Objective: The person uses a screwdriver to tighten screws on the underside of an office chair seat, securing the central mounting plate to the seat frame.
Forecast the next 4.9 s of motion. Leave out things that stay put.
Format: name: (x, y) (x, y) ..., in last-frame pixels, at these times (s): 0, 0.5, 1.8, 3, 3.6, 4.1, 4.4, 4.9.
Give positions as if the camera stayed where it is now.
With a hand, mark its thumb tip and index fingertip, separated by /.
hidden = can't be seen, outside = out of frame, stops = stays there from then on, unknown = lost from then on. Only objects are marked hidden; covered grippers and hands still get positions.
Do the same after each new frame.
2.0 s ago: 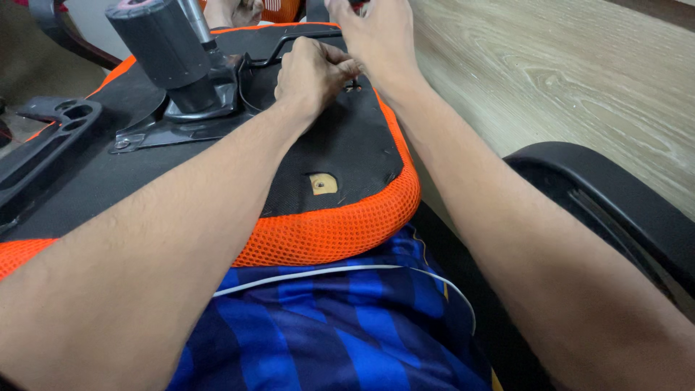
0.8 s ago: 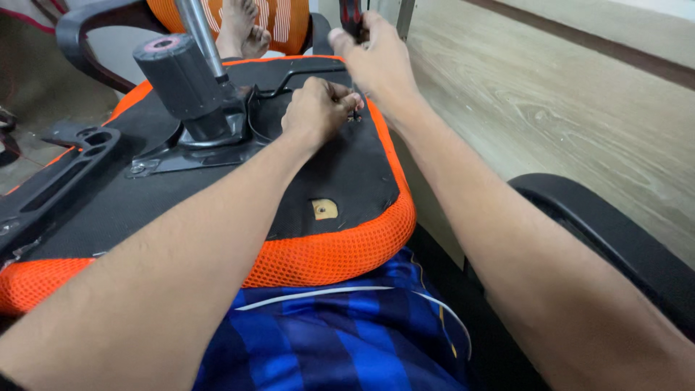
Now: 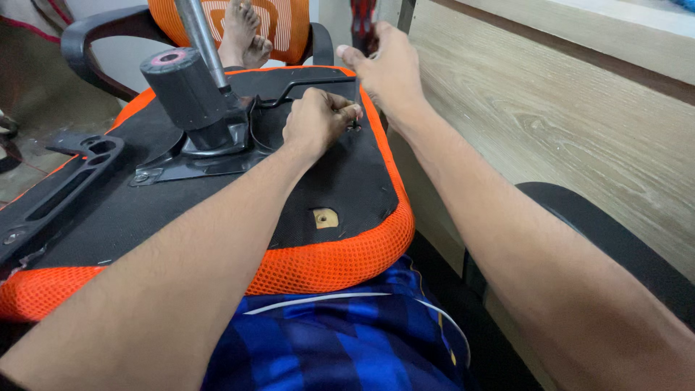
right hand: (343, 54)/(363, 48) (350, 47)/(361, 35) (340, 45)/(356, 20) (349, 58)/(362, 56) (351, 51)/(359, 50) (347, 56)/(356, 47) (357, 55)/(362, 34) (358, 51)/(362, 39)

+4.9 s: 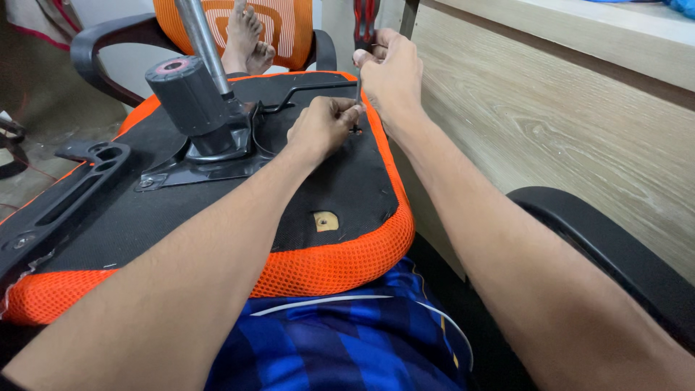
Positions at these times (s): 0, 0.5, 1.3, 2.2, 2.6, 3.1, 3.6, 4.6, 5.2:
red and black screwdriver: (364, 33) (359, 35) (335, 37) (342, 112) (363, 114) (352, 113) (351, 109) (404, 82) (404, 71)
orange and black office chair seat: (228, 182) (228, 182) (232, 179) (221, 189) (234, 193) (231, 185) (250, 177) (248, 180) (217, 187)
small dark screw: (357, 129) (356, 130) hidden hidden hidden hidden hidden hidden (335, 136)
left hand: (360, 110)/(359, 112) (360, 113)/(358, 111) (354, 117)/(345, 112) (78, 188)/(84, 208) (56, 176)/(77, 203) (57, 174)/(75, 193) (70, 180)/(97, 198) (67, 186)/(85, 208) (323, 141)/(320, 137)
right hand: (357, 53)/(361, 42) (354, 54)/(361, 42) (347, 53)/(348, 35) (340, 133)/(360, 129) (361, 130)/(382, 129) (352, 130)/(373, 132) (351, 125)/(368, 120) (385, 84)/(393, 85) (386, 81)/(386, 83)

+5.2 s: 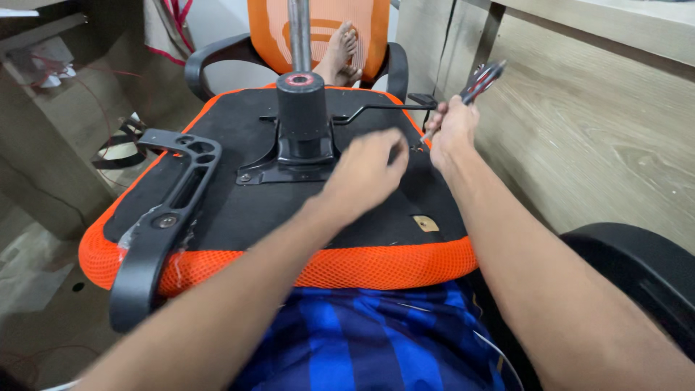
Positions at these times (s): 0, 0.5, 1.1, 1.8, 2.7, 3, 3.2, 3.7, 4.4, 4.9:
red and black screwdriver: (474, 90) (459, 65) (462, 69) (456, 66) (365, 122) (365, 119) (362, 122) (361, 116) (373, 129) (378, 127)
left hand: (408, 151)/(404, 147) (411, 185)/(410, 175) (411, 185)/(407, 179) (408, 185)/(406, 179) (401, 186)/(399, 184) (265, 176)/(259, 180) (186, 225)/(171, 243) (108, 224)/(116, 249) (94, 159)/(87, 189) (125, 143)/(121, 150)
right hand: (454, 98)/(453, 100) (443, 93)/(451, 69) (440, 100)/(448, 90) (438, 99)/(439, 92) (393, 129)/(374, 108) (396, 126)/(375, 112) (394, 127)/(373, 113) (393, 126)/(372, 113) (406, 147)/(392, 131) (413, 146)/(398, 129)

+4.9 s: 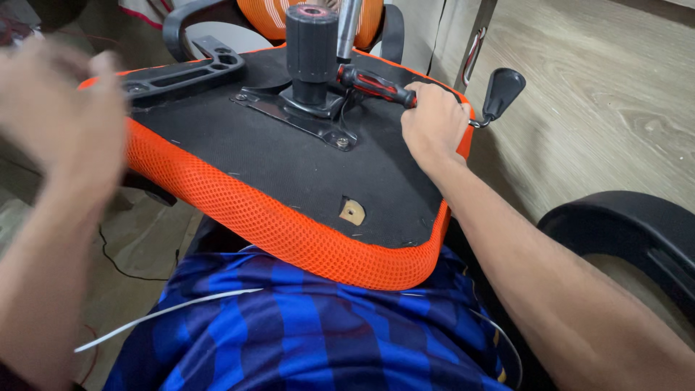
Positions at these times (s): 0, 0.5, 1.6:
red and black screwdriver: (383, 88) (380, 78) (458, 21)
orange and black office chair seat: (299, 136) (289, 143) (280, 139)
left hand: (103, 77)/(98, 85) (371, 140)/(357, 136) (368, 116)/(366, 116)
right hand: (420, 111)/(405, 91) (419, 94)/(406, 73) (439, 53)/(450, 31)

